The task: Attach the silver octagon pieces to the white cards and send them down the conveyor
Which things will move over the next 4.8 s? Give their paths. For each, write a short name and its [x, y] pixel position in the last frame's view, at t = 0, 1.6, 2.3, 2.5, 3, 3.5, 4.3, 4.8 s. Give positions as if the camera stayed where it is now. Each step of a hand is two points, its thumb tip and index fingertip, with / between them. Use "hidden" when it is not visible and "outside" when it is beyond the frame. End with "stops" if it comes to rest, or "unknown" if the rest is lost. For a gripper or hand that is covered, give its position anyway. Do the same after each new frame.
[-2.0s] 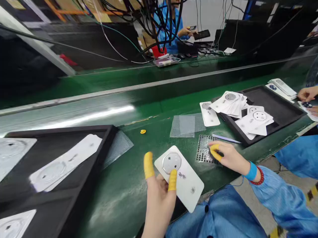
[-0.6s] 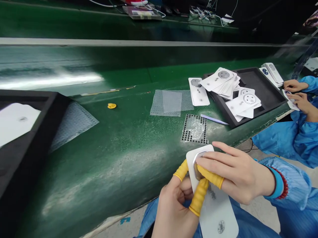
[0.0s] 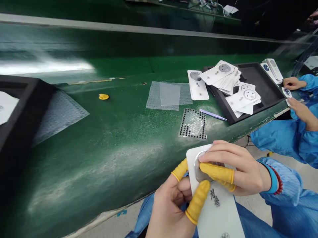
white card with silver octagon: [215, 197] [242, 99] stops
clear sheet of black dot stickers: [193, 124] [193, 124] [189, 136] [186, 139] [184, 141] [185, 138] [193, 150] [191, 141]
left hand: [216, 186]/[203, 160] [173, 143]/[166, 133] [185, 137]/[169, 125] [184, 136]/[168, 126] [179, 139]/[168, 127] [177, 134]/[174, 126] [185, 135]/[185, 133] [190, 139]/[186, 127]
right hand: [215, 177]/[204, 173] [249, 96]/[251, 91] [200, 151]/[194, 138] [194, 150]/[188, 146] [180, 149]/[184, 153] [192, 143]/[185, 142] unknown

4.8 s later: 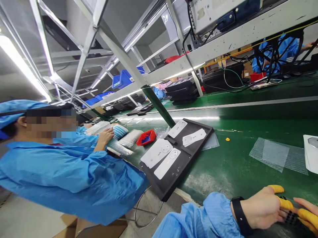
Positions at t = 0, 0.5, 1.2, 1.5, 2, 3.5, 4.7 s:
white card with silver octagon: [312, 153] [312, 153] [307, 141] [288, 188] outside outside outside
clear sheet of black dot stickers: [294, 218] [293, 212] [302, 214] [301, 199] stops
left hand: [293, 213]/[288, 193] [281, 207]/[277, 189] [313, 139]/[306, 136] [300, 193]/[284, 171] outside/[285, 211] outside/[286, 220] outside/[277, 220]

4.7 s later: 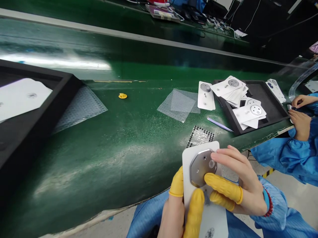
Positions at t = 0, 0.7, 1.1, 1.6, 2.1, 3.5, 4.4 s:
white card with silver octagon: [206, 197] [206, 195] [207, 194] [204, 193] [204, 196] [192, 172] [191, 173]
clear sheet of black dot stickers: [200, 139] [200, 139] [200, 139] [200, 139] [200, 139] [194, 146] [194, 143]
left hand: [190, 184]/[187, 162] [200, 173]/[193, 152] [200, 169]/[192, 150] [193, 179]/[187, 158] [203, 174]/[193, 153] [196, 152]/[194, 155] [182, 152]/[180, 151]
right hand: [216, 195]/[208, 185] [225, 176]/[212, 168] [217, 180]/[210, 173] [216, 184]/[205, 182] [226, 180]/[206, 175] [201, 154]/[196, 149] [190, 152]/[190, 155]

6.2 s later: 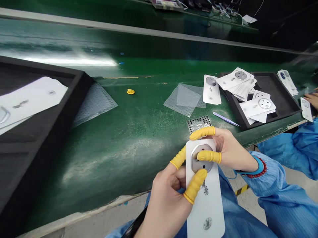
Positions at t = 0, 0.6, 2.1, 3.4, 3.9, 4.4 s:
white card with silver octagon: [205, 189] [207, 183] [209, 184] [199, 162] [210, 161] [256, 106]
left hand: [206, 169]/[202, 152] [201, 166]/[199, 152] [198, 171]/[197, 152] [199, 150]/[192, 143] [214, 153]/[207, 145] [172, 148]/[171, 142]
right hand: [195, 159]/[191, 140] [195, 156]/[187, 139] [212, 178]/[198, 167] [209, 147]/[204, 135] [218, 151]/[214, 139] [285, 98]/[272, 93]

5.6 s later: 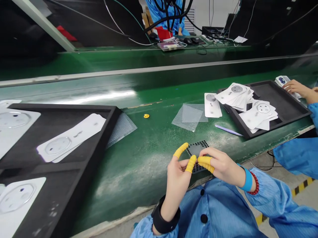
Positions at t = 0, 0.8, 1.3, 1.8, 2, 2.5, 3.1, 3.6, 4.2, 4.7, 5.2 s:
white card with silver octagon: [213, 105] [213, 105] [215, 105] [211, 124] [209, 136] [208, 173] [211, 185] [211, 184] [209, 185] stops
clear sheet of black dot stickers: [199, 156] [199, 154] [206, 156] [202, 146] stops
left hand: [199, 157]/[188, 146] [189, 159]/[184, 148] [210, 110]/[204, 102] unknown
right hand: [205, 163]/[198, 165] [199, 164]/[198, 166] [208, 155]/[206, 157] [219, 144]/[216, 144] [221, 134]/[220, 134] [213, 155]/[209, 155] [218, 165]/[211, 167] [225, 184]/[213, 170] [230, 181]/[211, 170] [218, 187]/[206, 167] [224, 185]/[210, 169]

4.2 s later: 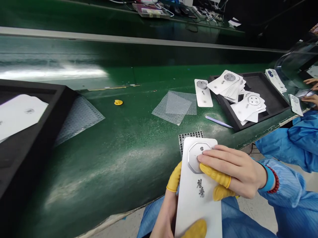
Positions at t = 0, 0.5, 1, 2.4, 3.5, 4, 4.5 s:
white card with silver octagon: [200, 189] [196, 187] [198, 191] [193, 191] [193, 184] [194, 183] [192, 189]
left hand: [189, 184]/[191, 164] [192, 163]/[187, 151] [197, 172]/[186, 152] [200, 172]/[188, 155] [198, 170]/[190, 159] [185, 172]/[188, 153] [202, 170]/[190, 157]
right hand: [224, 182]/[202, 170] [209, 188]/[195, 166] [216, 187]/[200, 168] [203, 157]/[197, 140] [194, 167]/[187, 142] [192, 165]/[188, 140] [199, 162]/[187, 143]

